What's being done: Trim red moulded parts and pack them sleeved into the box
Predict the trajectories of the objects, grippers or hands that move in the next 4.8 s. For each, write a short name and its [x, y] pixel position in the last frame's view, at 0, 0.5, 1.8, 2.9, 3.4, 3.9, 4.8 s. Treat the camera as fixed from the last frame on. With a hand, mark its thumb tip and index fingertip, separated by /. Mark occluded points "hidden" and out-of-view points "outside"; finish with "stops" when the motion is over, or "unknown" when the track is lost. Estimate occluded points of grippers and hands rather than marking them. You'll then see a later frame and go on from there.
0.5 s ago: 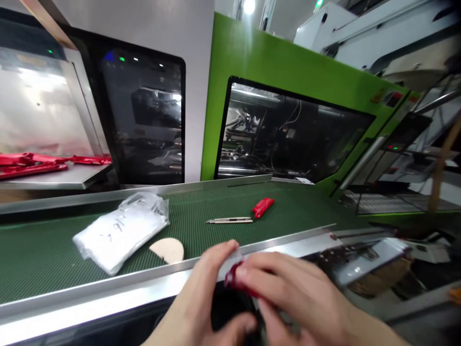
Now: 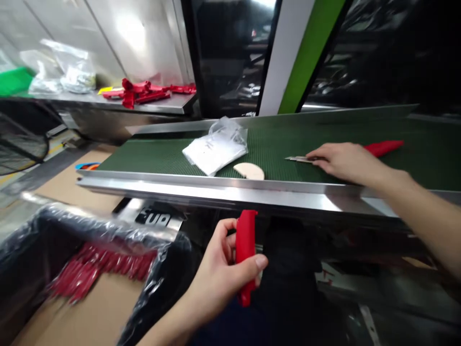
red moulded plastic part: [246, 256] [244, 274] [269, 265] [254, 262] [232, 261] [233, 287] [236, 314]
slim trimming knife: [308, 160] hidden [319, 288] [306, 279] [290, 282] [281, 281] [254, 266]
left hand: [270, 255]/[249, 229] [255, 258]/[251, 232] [241, 257]/[245, 249] [227, 258]/[229, 249] [226, 249]/[230, 247] [228, 263]/[229, 249] [237, 281]/[246, 273]

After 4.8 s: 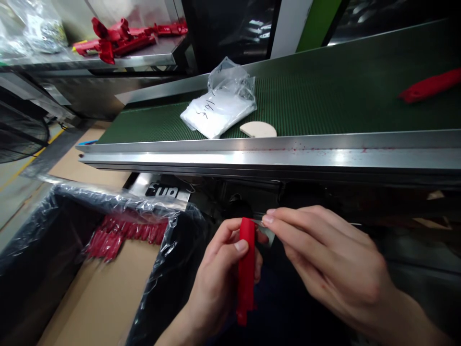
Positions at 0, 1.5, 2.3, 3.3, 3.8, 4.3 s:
red moulded plastic part: [246, 270] [237, 240] [248, 265] [250, 268] [247, 271] [244, 277]
slim trimming knife: [265, 225] [281, 272] [295, 223] [274, 224] [274, 226] [288, 226]
left hand: [246, 240]/[256, 233] [229, 209]/[235, 204] [269, 252]/[258, 229] [266, 252]/[274, 236] [263, 254]/[273, 238] [251, 242]/[273, 238]
right hand: [290, 242]/[266, 224] [308, 280]/[276, 273] [299, 238]/[274, 223] [303, 243]/[280, 225] [301, 245]/[279, 228] [312, 240]/[291, 223]

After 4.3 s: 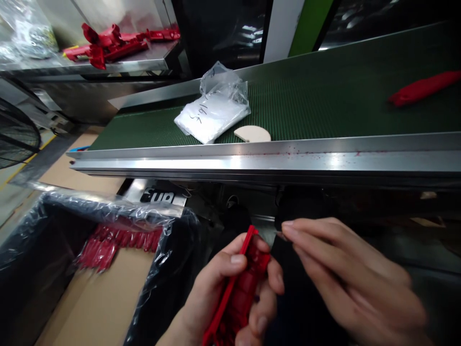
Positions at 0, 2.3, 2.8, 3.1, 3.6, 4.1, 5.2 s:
red moulded plastic part: [239, 291] hidden [299, 106] stops
red moulded plastic part: [425, 88] [425, 88] [448, 61] [396, 46] [236, 258] [234, 267] [221, 249]
slim trimming knife: [284, 235] hidden hidden hidden [253, 211] [245, 221] [256, 265]
left hand: [245, 255]/[268, 250] [335, 95]/[324, 82] [444, 81]/[449, 50] [438, 35]/outside [230, 221]/[245, 223] [226, 231]/[240, 234] [217, 213]/[224, 216]

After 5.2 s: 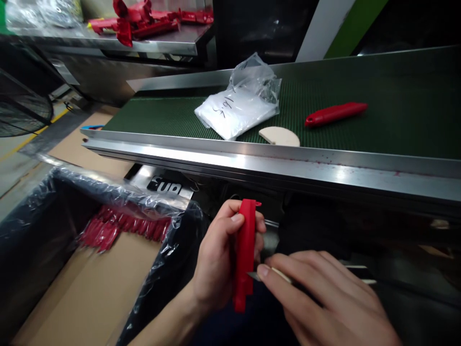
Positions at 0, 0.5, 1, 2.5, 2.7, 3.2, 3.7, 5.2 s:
red moulded plastic part: [245, 255] [249, 240] [269, 289] [301, 320] [272, 326] [267, 339] outside [240, 241]
slim trimming knife: [282, 277] [302, 277] [345, 250] [350, 223] [345, 258] [349, 262] hidden hidden
left hand: [243, 215]/[252, 220] [249, 202]/[253, 204] [321, 297]/[284, 266] outside [271, 279]/[328, 308] [274, 286]/outside [290, 334]/outside [224, 195]/[251, 187]
right hand: [286, 291]/[261, 276] [336, 289]/[309, 275] [345, 270]/[310, 247] [373, 253]/[364, 230] [366, 274]/[336, 261] [353, 281]/[309, 274] unknown

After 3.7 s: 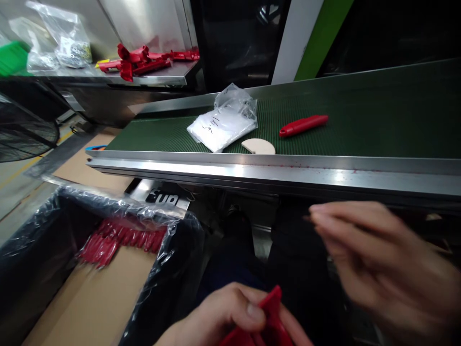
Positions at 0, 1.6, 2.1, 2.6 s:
red moulded plastic part: [263, 325] [221, 236] [206, 239] [226, 233]
left hand: [255, 303]/[306, 339] [207, 198]/[229, 191] [191, 207]/[209, 192] [212, 210]/[211, 213]

